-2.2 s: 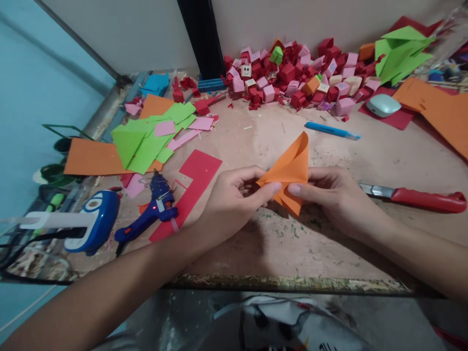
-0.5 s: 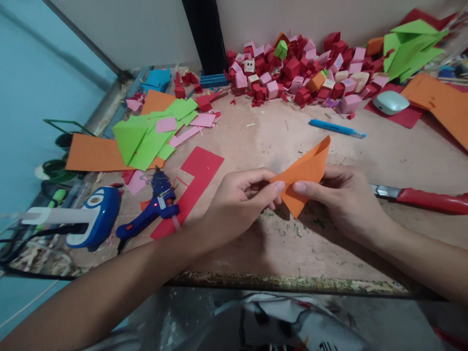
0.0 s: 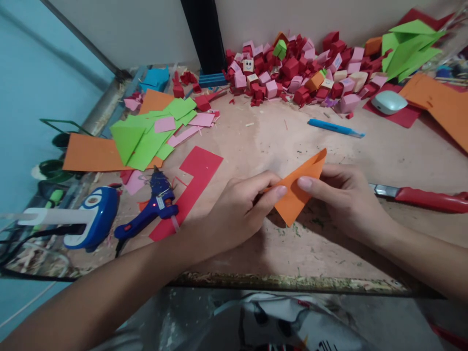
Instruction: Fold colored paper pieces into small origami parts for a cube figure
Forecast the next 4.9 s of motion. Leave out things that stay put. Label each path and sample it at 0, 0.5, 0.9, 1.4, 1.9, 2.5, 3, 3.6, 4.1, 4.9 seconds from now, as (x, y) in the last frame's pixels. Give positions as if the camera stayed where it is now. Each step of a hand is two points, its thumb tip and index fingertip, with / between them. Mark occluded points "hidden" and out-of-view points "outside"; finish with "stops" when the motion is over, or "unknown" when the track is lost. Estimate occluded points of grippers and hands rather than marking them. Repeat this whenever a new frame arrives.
small orange origami paper square: (297, 187) (296, 192) (292, 199) (291, 201) (291, 201) (291, 202) (291, 203) (291, 201) (291, 201) (292, 197)
left hand: (284, 189)/(282, 204) (280, 189)/(273, 207) (284, 190)/(269, 207) (279, 191)/(268, 208) (280, 190)/(269, 207) (280, 191)/(269, 208) (281, 192)/(269, 208) (280, 189)/(268, 207) stops
right hand: (296, 182)/(291, 184) (295, 178)/(294, 189) (288, 185)/(292, 196) (295, 180)/(295, 192) (300, 175)/(310, 195) (307, 168)/(311, 188) (311, 163)/(309, 176) (324, 152)/(313, 182) (299, 179)/(305, 213) (281, 207)/(294, 228)

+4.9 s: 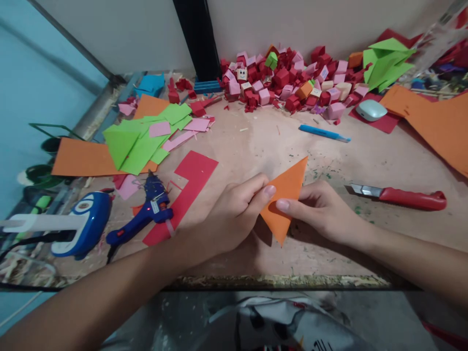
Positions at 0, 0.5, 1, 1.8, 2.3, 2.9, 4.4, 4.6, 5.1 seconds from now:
small orange origami paper square: (284, 198) (280, 188) (272, 182) (256, 156) (269, 167) (284, 180) (281, 217) (281, 216) (275, 224)
left hand: (271, 187)/(259, 208) (266, 181)/(255, 202) (262, 170)/(252, 191) (244, 148)/(237, 173) unknown
right hand: (273, 208)/(286, 228) (272, 204)/(289, 228) (270, 207)/(280, 229) (276, 194)/(279, 208) (291, 169)/(284, 193) (289, 178)/(294, 186) (289, 174)/(292, 186) (296, 160)/(293, 171) (271, 202)/(281, 217)

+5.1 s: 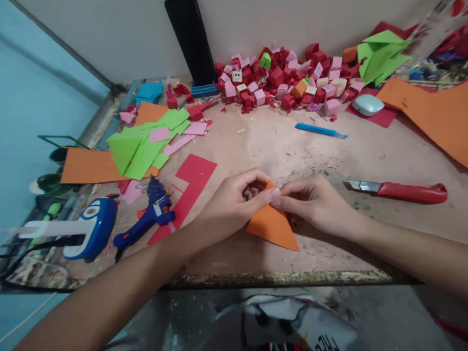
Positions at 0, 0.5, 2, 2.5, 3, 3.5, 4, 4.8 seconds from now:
small orange origami paper square: (272, 222) (249, 184) (281, 153) (279, 166) (281, 165) (286, 163) (287, 161) (275, 172)
left hand: (279, 190)/(274, 196) (234, 152)/(231, 159) (244, 153)/(238, 157) (272, 188)/(273, 165) (273, 187)/(267, 160) (275, 189)/(270, 165) (275, 186)/(270, 165) (257, 164)/(255, 170)
right hand: (267, 201)/(278, 216) (274, 188)/(275, 203) (293, 160)/(291, 171) (283, 167)/(287, 177) (296, 157)/(289, 174) (299, 158)/(296, 177) (299, 157)/(288, 172) (292, 174)/(296, 180)

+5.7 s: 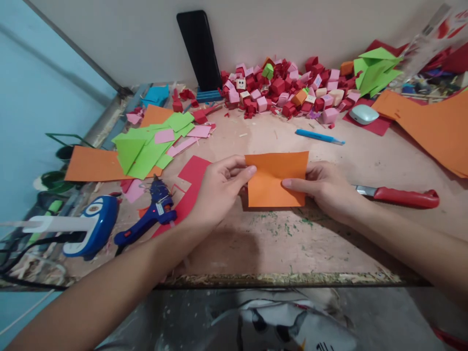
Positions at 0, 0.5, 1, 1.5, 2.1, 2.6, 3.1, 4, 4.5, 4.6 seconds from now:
small orange origami paper square: (276, 179) (275, 176) (279, 183) (258, 180) (275, 201) (275, 199) (276, 199) (277, 209) (271, 199) (269, 195)
left hand: (263, 168)/(259, 169) (268, 180)/(263, 163) (258, 177)/(256, 169) (255, 169)/(238, 149) (275, 184)/(270, 175) (273, 182)/(272, 188) (272, 181)/(270, 189) (277, 189)/(275, 195) (271, 177)/(266, 185) (267, 173)/(263, 182)
right hand: (280, 183)/(274, 176) (281, 183)/(272, 171) (283, 179)/(276, 170) (284, 193)/(269, 180) (272, 200)/(268, 202) (271, 201)/(264, 197) (270, 205)/(266, 198) (281, 183)/(287, 206) (271, 193)/(277, 213) (270, 194)/(278, 213)

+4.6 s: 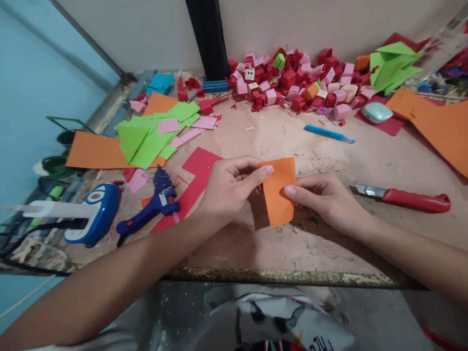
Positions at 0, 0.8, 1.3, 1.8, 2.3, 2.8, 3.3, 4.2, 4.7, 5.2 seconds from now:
small orange origami paper square: (279, 191) (273, 179) (279, 172) (275, 167) (272, 164) (275, 172) (281, 179) (285, 192) (283, 178) (284, 189)
left hand: (278, 168)/(272, 177) (268, 157)/(262, 169) (282, 172)/(273, 185) (274, 166)/(269, 181) (270, 163)/(265, 176) (277, 170)/(266, 184) (282, 178)/(274, 190) (286, 189)/(278, 203) (281, 179)/(277, 188) (298, 200)/(280, 197)
right hand: (280, 190)/(286, 210) (276, 194)/(284, 208) (280, 186)/(287, 202) (279, 189)/(278, 199) (279, 189)/(285, 208) (280, 194)/(291, 212) (285, 185)/(303, 210) (300, 169)/(305, 193) (292, 170)/(294, 178) (285, 186)/(276, 179)

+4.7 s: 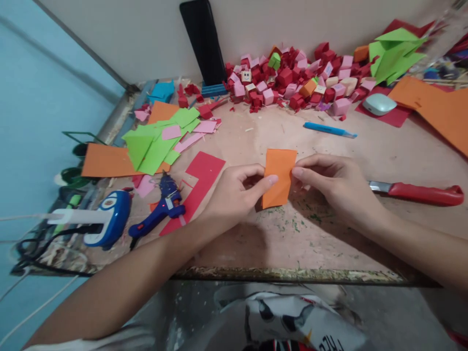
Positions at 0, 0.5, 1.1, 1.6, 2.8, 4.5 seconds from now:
small orange origami paper square: (279, 177) (280, 189) (280, 168) (282, 172) (280, 192) (280, 200)
left hand: (276, 179)/(273, 188) (294, 199)/(276, 197) (265, 170)/(263, 171) (268, 170)/(269, 156) (276, 176)/(274, 183) (277, 180)/(273, 189)
right hand: (287, 169)/(290, 177) (280, 185)/(272, 179) (287, 175)/(280, 165) (289, 178)/(282, 163) (277, 192)/(275, 197) (281, 184)/(284, 205)

